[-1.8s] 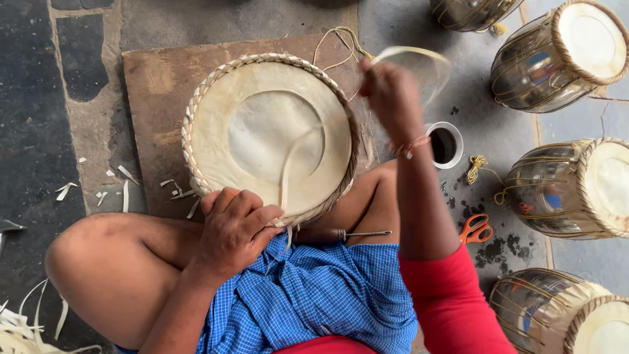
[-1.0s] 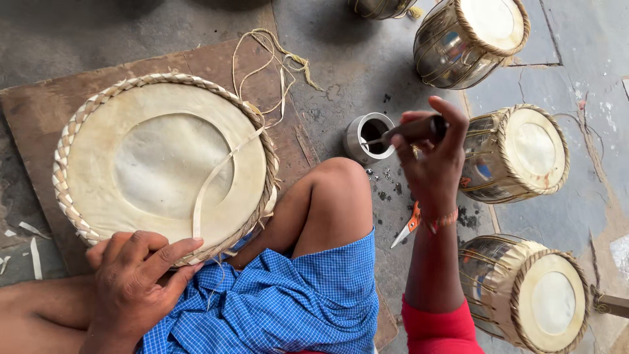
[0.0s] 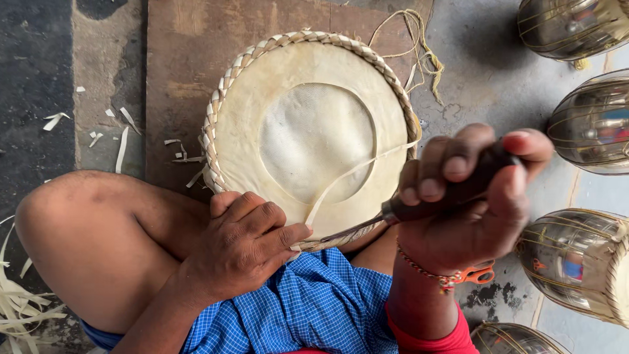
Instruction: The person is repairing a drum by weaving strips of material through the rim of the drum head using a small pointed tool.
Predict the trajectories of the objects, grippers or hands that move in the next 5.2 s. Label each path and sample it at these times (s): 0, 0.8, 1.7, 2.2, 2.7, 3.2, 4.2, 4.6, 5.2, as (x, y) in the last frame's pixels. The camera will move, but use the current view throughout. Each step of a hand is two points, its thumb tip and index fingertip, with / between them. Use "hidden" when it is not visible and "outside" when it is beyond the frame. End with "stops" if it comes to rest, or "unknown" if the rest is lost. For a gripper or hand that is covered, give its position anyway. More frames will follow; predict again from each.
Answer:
awl with dark wooden handle: (442, 189) (294, 194) (322, 202) (322, 202) (322, 202) (322, 202) (317, 205) (347, 217) (503, 188)
long pale rawhide strip: (354, 170) (386, 167) stops
short pale rawhide strip: hidden hidden (289, 270) (293, 283) (292, 308) (285, 288) (290, 280) (293, 277) (309, 285)
drum with braided rim and unlaced hide head: (313, 141) (306, 136) (318, 161) (326, 167) (326, 167) (326, 167) (326, 167) (326, 167) (320, 172)
left hand: (297, 255)/(309, 230) (296, 249)/(290, 223) (293, 261)/(286, 246) (298, 279)/(290, 277) (290, 280)/(300, 272) (297, 272)/(301, 263) (299, 261)/(299, 254) (297, 255)/(296, 250) (303, 257)/(329, 263)
right hand: (521, 181)/(500, 164) (285, 149)/(277, 175) (273, 270)/(284, 271) (280, 308)/(278, 301) (315, 297)/(311, 288) (343, 290)/(340, 274) (298, 196)/(300, 167) (351, 202)/(345, 177) outside/(508, 148)

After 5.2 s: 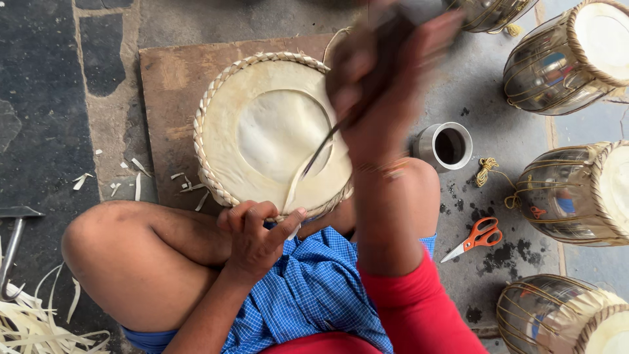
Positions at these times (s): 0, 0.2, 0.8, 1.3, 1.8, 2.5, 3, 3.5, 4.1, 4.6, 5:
awl with dark wooden handle: (369, 84) (407, 197) (384, 223) (384, 223) (384, 223) (416, 160) (372, 160) (373, 204) (386, 201) (376, 239) (349, 250)
short pale rawhide strip: (293, 231) (286, 220) (283, 203) (340, 229) (308, 153) stops
drum with braided rim and unlaced hide head: (277, 136) (272, 134) (282, 127) (282, 127) (282, 124) (272, 117) (270, 105) (260, 103) (268, 102) (272, 106) (275, 110)
left hand: (287, 216)/(305, 209) (281, 211)/(298, 202) (283, 211)/(280, 198) (303, 213)/(288, 205) (305, 212)/(294, 201) (303, 209)/(306, 187) (297, 203)/(307, 182) (294, 204)/(304, 181) (307, 203)/(313, 181) (306, 208)/(309, 195) (309, 198)/(304, 194)
right hand: (416, 51)/(349, 50) (411, 219)/(366, 175) (299, 216)/(303, 202) (299, 205)/(300, 192) (358, 188)/(358, 180) (419, 149)/(454, 113) (368, 174)/(373, 137) (413, 221)/(374, 199) (414, 228)/(368, 202) (383, 258)/(375, 230) (352, 272)/(341, 229)

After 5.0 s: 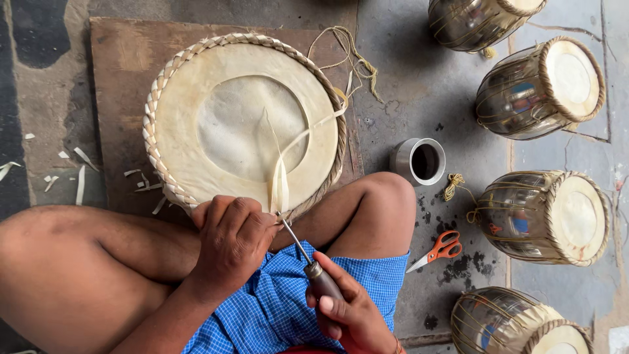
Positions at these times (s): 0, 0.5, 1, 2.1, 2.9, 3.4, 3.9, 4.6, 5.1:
awl with dark wooden handle: (319, 277) (306, 269) (296, 271) (332, 309) stops
long pale rawhide strip: (307, 133) (307, 133) (324, 118) (371, 200) (246, 235) (188, 278) (323, 114) (309, 211) (323, 214)
drum with braided rim and unlaced hide head: (245, 128) (273, 145) (283, 161) stops
left hand: (278, 219)/(273, 217) (280, 229)/(278, 224) (291, 124)/(285, 119) (278, 185)/(244, 187) (294, 244)/(287, 226) (262, 225)/(276, 237) (265, 235)/(281, 189) (203, 142)/(187, 152) (300, 235)/(290, 224)
right hand: (321, 303)/(312, 254) (301, 285)/(299, 240) (292, 290)/(289, 243) (375, 254)/(355, 244) (313, 245)/(295, 245) (318, 210)/(295, 207) (308, 212)/(294, 209) (299, 221)/(290, 211) (304, 238)/(301, 202)

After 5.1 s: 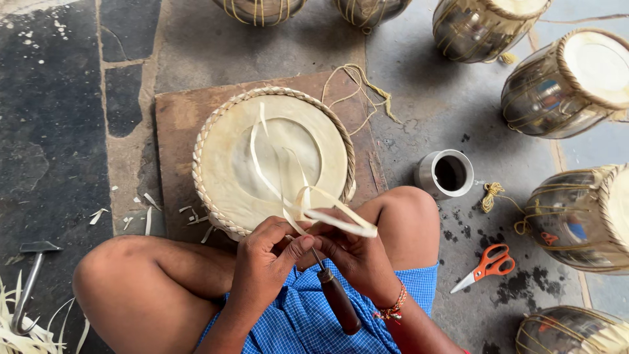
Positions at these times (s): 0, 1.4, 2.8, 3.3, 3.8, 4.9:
awl with dark wooden handle: (335, 296) (319, 277) (305, 277) stops
long pale rawhide strip: (329, 218) (328, 213) (320, 268) (313, 284) (349, 291) (310, 256)
drum with braided rim and unlaced hide head: (274, 164) (261, 166) (257, 164) (260, 165) (259, 162) (267, 159)
left hand: (311, 238)/(304, 231) (291, 221)/(282, 224) (284, 230)/(285, 222) (296, 223)/(289, 216) (288, 218)/(280, 213) (288, 246)/(285, 231)
right hand: (314, 240)/(311, 211) (314, 279)/(307, 261) (346, 308)/(343, 304) (310, 262)/(314, 246) (374, 309)/(377, 295) (323, 257)/(344, 258)

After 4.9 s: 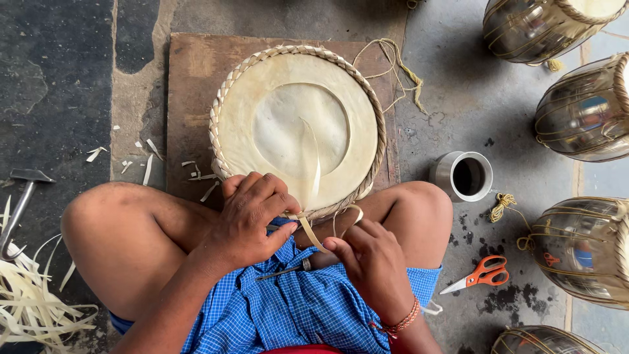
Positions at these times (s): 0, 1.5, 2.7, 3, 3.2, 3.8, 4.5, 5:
awl with dark wooden handle: (314, 262) (314, 262) (415, 190) (413, 177) (399, 169) (401, 230) (360, 264) (332, 270)
long pale rawhide strip: (319, 244) (347, 237) (415, 263) stops
drum with braided rim and unlaced hide head: (298, 133) (298, 128) (295, 119) (294, 118) (295, 116) (293, 116) (293, 119) (308, 132)
left hand: (296, 227)/(295, 211) (302, 227)/(304, 205) (326, 214)/(307, 208) (324, 215)/(308, 208) (324, 215)/(308, 208) (324, 213)/(306, 207) (317, 212)/(310, 203) (323, 202)/(315, 188)
right hand: (329, 244)/(349, 248) (356, 238)/(362, 229) (507, 196)/(506, 160) (481, 195)/(485, 174) (462, 186)/(470, 164) (415, 264)/(416, 231) (359, 282)/(359, 244) (334, 271)/(334, 237)

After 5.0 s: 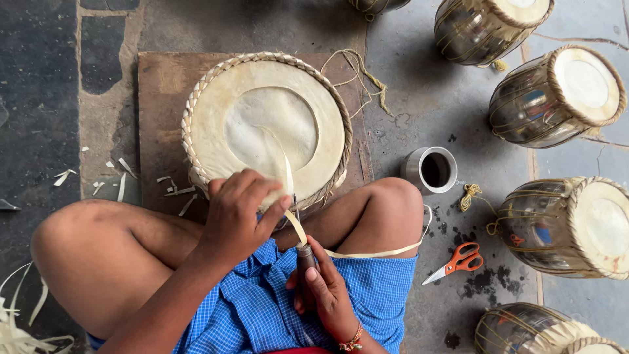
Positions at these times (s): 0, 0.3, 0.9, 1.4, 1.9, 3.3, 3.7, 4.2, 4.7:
awl with dark wooden handle: (307, 267) (313, 278) (313, 278) (313, 278) (304, 259) (247, 305) hidden hidden hidden
short pale rawhide strip: (287, 169) (274, 190) (305, 206) (277, 194) (271, 188) (288, 211) (285, 208) (300, 227) (299, 213)
drum with braided rim and unlaced hide head: (267, 133) (257, 132) (257, 132) (257, 132) (257, 132) (257, 127) (257, 124) (261, 122) (257, 108)
left hand: (289, 200)/(280, 186) (290, 186)/(287, 183) (302, 226)/(293, 222) (287, 205)/(272, 210) (270, 193)/(258, 196) (255, 215)/(272, 201) (264, 215)/(270, 196) (261, 207)/(265, 191) (268, 194)/(269, 179)
right hand: (308, 268)/(306, 236) (331, 255)/(321, 237) (325, 231)/(309, 213) (313, 238)/(315, 201) (294, 264)/(294, 235) (270, 303)/(253, 292) (294, 214)/(290, 217) (322, 232)/(306, 245) (356, 247)/(348, 239)

